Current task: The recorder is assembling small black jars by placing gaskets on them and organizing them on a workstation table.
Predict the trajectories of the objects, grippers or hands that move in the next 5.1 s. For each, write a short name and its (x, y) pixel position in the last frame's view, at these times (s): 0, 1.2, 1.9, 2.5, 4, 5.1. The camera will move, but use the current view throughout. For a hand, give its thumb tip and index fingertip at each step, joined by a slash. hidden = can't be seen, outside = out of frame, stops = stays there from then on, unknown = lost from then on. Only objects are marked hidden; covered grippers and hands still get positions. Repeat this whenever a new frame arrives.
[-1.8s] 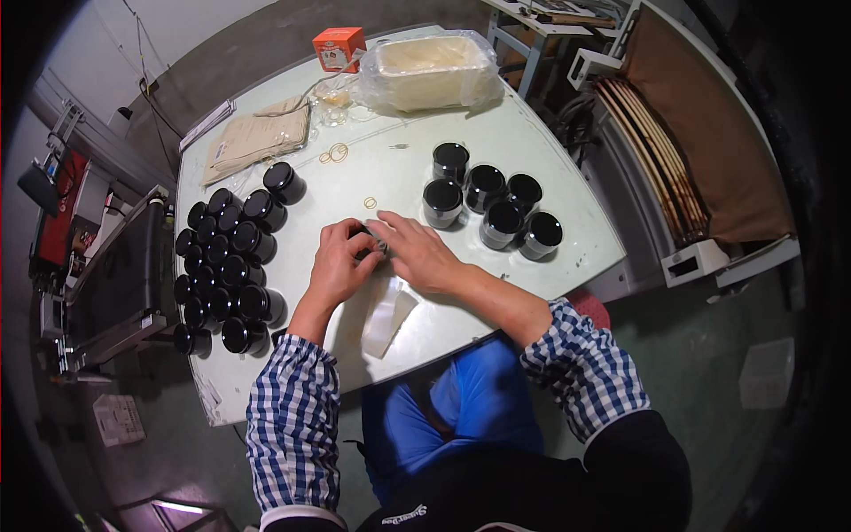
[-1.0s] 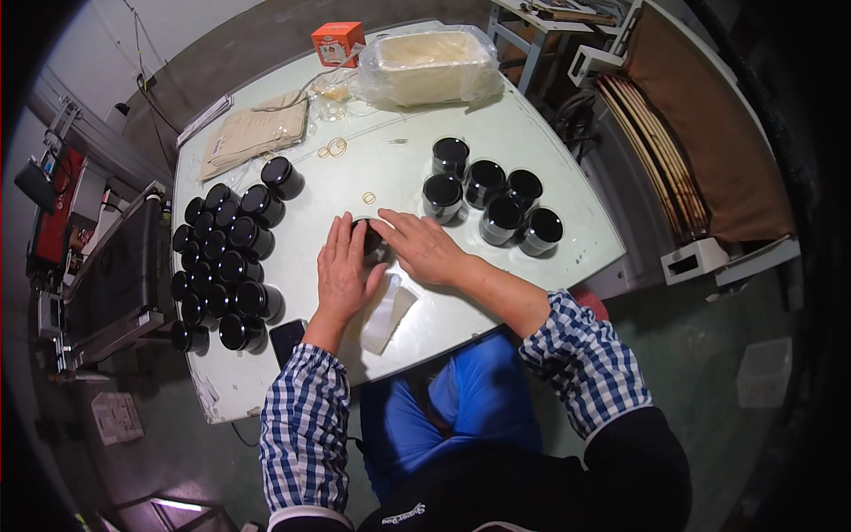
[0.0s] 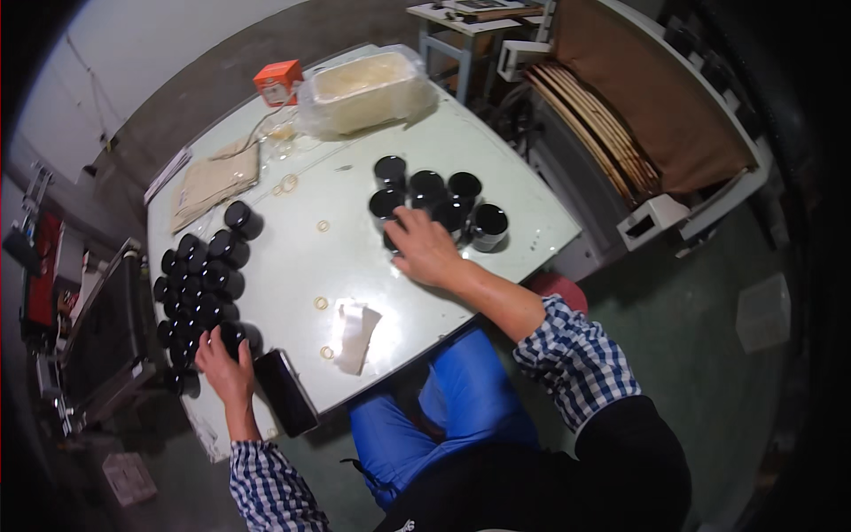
small black jar: (233, 339) (320, 269) (319, 273) (319, 273) (321, 270) (359, 200)
left hand: (241, 342)/(217, 324) (326, 286)/(314, 260) (320, 311)/(311, 298) (322, 308)/(323, 308) (337, 293)/(314, 259) (240, 365)/(210, 360)
right hand: (401, 261)/(393, 224) (375, 334)/(369, 330) (379, 311)/(378, 309) (348, 294)/(353, 292) (356, 277)/(330, 252) (355, 244)/(335, 208)

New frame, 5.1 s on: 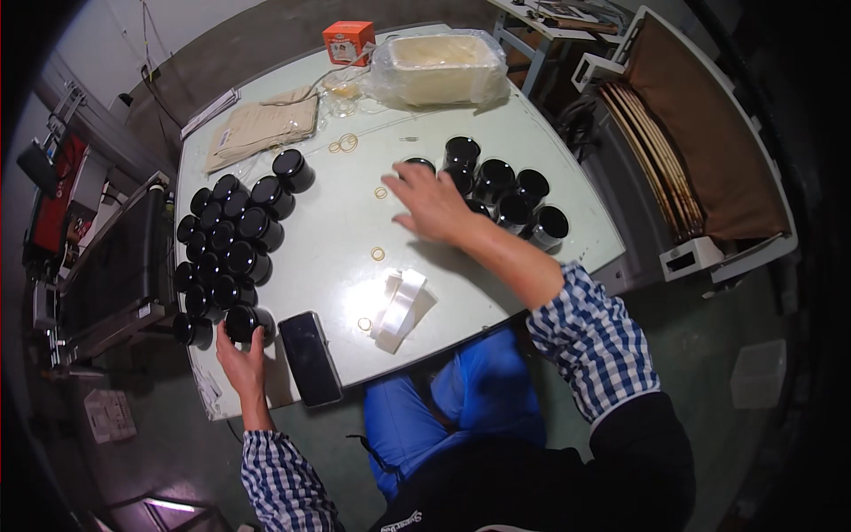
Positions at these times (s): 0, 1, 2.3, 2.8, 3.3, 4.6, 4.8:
small black jar: (245, 325) (349, 249) (355, 252) (356, 251) (358, 248) (421, 217) (421, 217)
left hand: (259, 328)/(225, 318) (358, 263)/(331, 232) (336, 266)/(335, 268) (369, 261)/(363, 248) (372, 277)/(355, 238) (410, 261)/(385, 236) (399, 307)/(380, 297)
right hand: (406, 221)/(393, 180) (414, 313)/(410, 307) (376, 247)/(371, 233) (379, 256)/(355, 231) (387, 253)/(368, 231) (439, 305)/(444, 271) (440, 302)/(444, 268)

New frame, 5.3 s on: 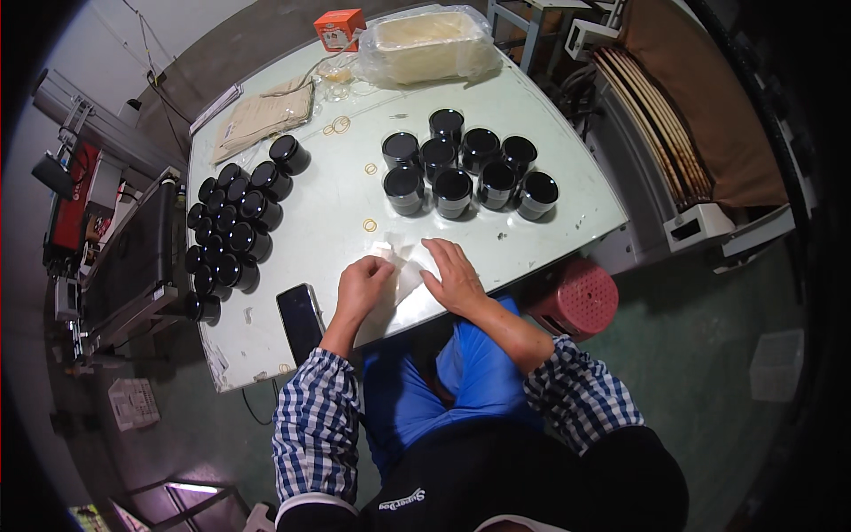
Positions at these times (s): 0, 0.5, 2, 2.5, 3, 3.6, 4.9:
small black jar: (233, 271) (233, 271) hidden hidden hidden (238, 272) (314, 231)
small bunch of clear plastic bands: hidden (403, 253) hidden hidden hidden (474, 302) hidden
left hand: (391, 268)/(386, 270) (399, 264)/(394, 259) (346, 268)/(361, 270) (351, 253)/(371, 243) (312, 273)/(319, 268) (240, 275)/(237, 276) (318, 233)/(313, 228)
right hand: (424, 272)/(427, 241) (406, 260)/(403, 261) (397, 263)/(394, 266) (426, 246)/(421, 253) (452, 297)/(450, 292) (471, 312)/(471, 317) (478, 315)/(475, 317)

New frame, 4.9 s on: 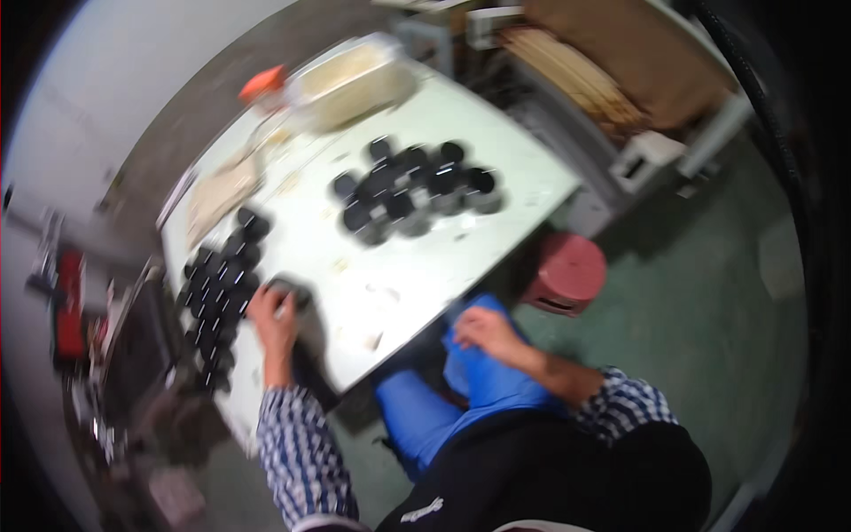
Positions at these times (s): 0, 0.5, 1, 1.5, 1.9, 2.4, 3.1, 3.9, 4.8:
small black jar: (285, 298) (278, 305) (277, 303) (275, 303) (275, 303) (275, 302) (313, 231) stops
small black jar: (232, 321) (232, 321) (232, 321) (232, 321) (232, 321) (232, 321) (231, 288) (294, 286) (294, 286)
small bunch of clear plastic bands: hidden (455, 317) (457, 318) (455, 321) (453, 322) (453, 323) (453, 328) (387, 312) (377, 320)
left hand: (290, 299)/(283, 295) (285, 306)/(279, 296) (297, 305)/(270, 287) (294, 306)/(266, 288) (297, 306)/(270, 284) (293, 306)/(257, 284) (272, 282)/(239, 268) (337, 320)/(332, 314) (369, 339)/(371, 339)

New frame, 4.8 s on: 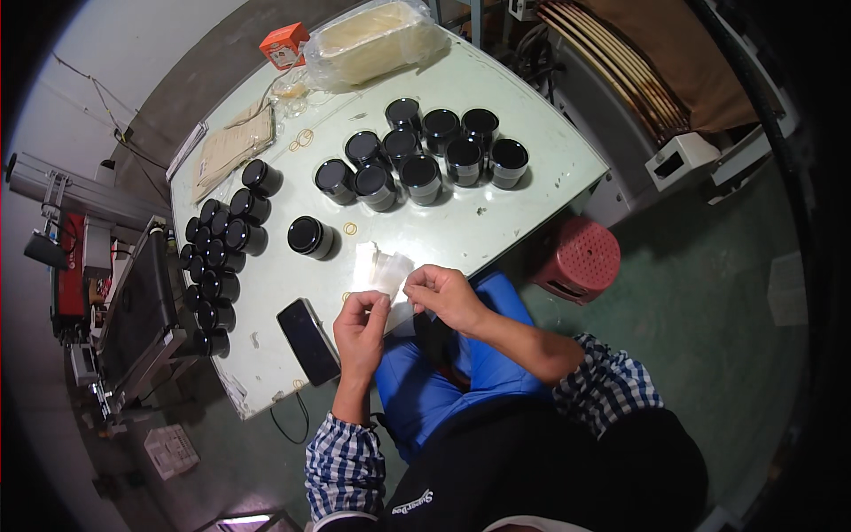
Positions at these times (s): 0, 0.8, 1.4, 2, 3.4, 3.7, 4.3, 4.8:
small black jar: (310, 237) (310, 237) (310, 237) (310, 234) (311, 234) (312, 237) (301, 241) (326, 207)
small bunch of clear plastic bands: (394, 279) (444, 260) (447, 271) (450, 274) (454, 280) (453, 280) hidden hidden
left hand: (383, 298)/(385, 299) (309, 252)/(305, 250) (296, 260)/(293, 257) (311, 238)/(304, 232) (328, 245)/(306, 214) (329, 247)/(306, 216) (311, 250)/(279, 223) (329, 216)/(298, 187)
right hand: (404, 290)/(403, 290) (441, 279)/(439, 280) (448, 288)/(444, 287) (450, 291)/(447, 291) (452, 296)/(450, 297) (452, 297)/(450, 297) (446, 292)/(442, 291) (451, 283)/(448, 284)

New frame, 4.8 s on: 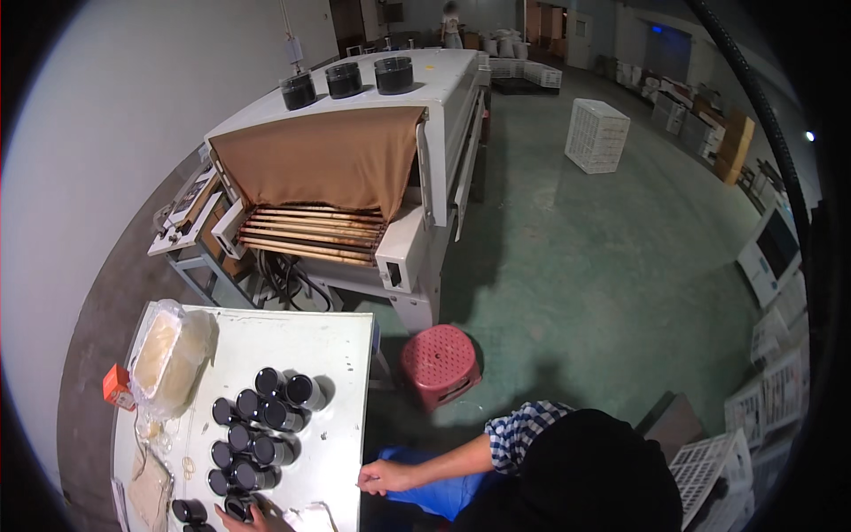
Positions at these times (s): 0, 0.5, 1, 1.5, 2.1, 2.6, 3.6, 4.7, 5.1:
small black jar: (241, 507) (220, 486) stops
small bunch of clear plastic bands: hidden hidden (351, 492) (311, 517) (309, 522) (330, 488) outside (316, 509) (320, 507)
left hand: (252, 509)/(214, 503) (232, 489)/(194, 494) outside (320, 526)/(312, 523) outside outside outside outside outside/(232, 528)
right hand: (361, 486)/(362, 488) (374, 476)/(375, 481) (360, 498)/(361, 497) (312, 517)/(310, 513) (314, 519)/(312, 518) (337, 491)/(335, 492) outside (330, 515)/(328, 514) (333, 512)/(332, 512)

